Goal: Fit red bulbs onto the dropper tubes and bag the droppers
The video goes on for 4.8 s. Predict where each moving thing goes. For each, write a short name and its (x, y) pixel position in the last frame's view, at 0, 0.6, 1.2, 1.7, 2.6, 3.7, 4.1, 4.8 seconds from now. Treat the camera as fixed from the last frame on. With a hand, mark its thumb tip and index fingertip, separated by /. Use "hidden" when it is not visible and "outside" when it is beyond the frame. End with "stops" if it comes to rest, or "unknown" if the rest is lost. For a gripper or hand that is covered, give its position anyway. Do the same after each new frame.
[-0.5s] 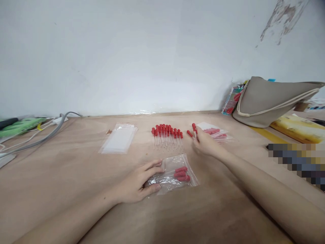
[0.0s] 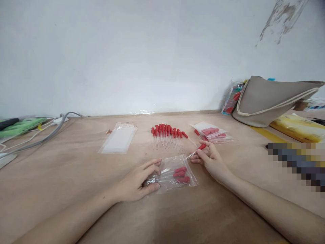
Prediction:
dropper with red bulb: (197, 151) (180, 165) hidden hidden hidden hidden hidden hidden
dropper with red bulb: (189, 140) (189, 140) (189, 140) (189, 140) (197, 147) (183, 167) hidden hidden
left hand: (157, 186)/(160, 176) (158, 187)/(166, 167) (158, 186)/(165, 167) (158, 186)/(164, 169) (157, 187)/(162, 166) (158, 186)/(164, 165) (158, 184)/(164, 164) (158, 184)/(170, 174)
right hand: (196, 147)/(200, 142) (185, 164)/(181, 160) (184, 162)/(181, 162) (191, 146)/(191, 146) (196, 144)/(202, 137) (187, 168)/(187, 164) (181, 159)/(181, 160) (183, 166)/(185, 171)

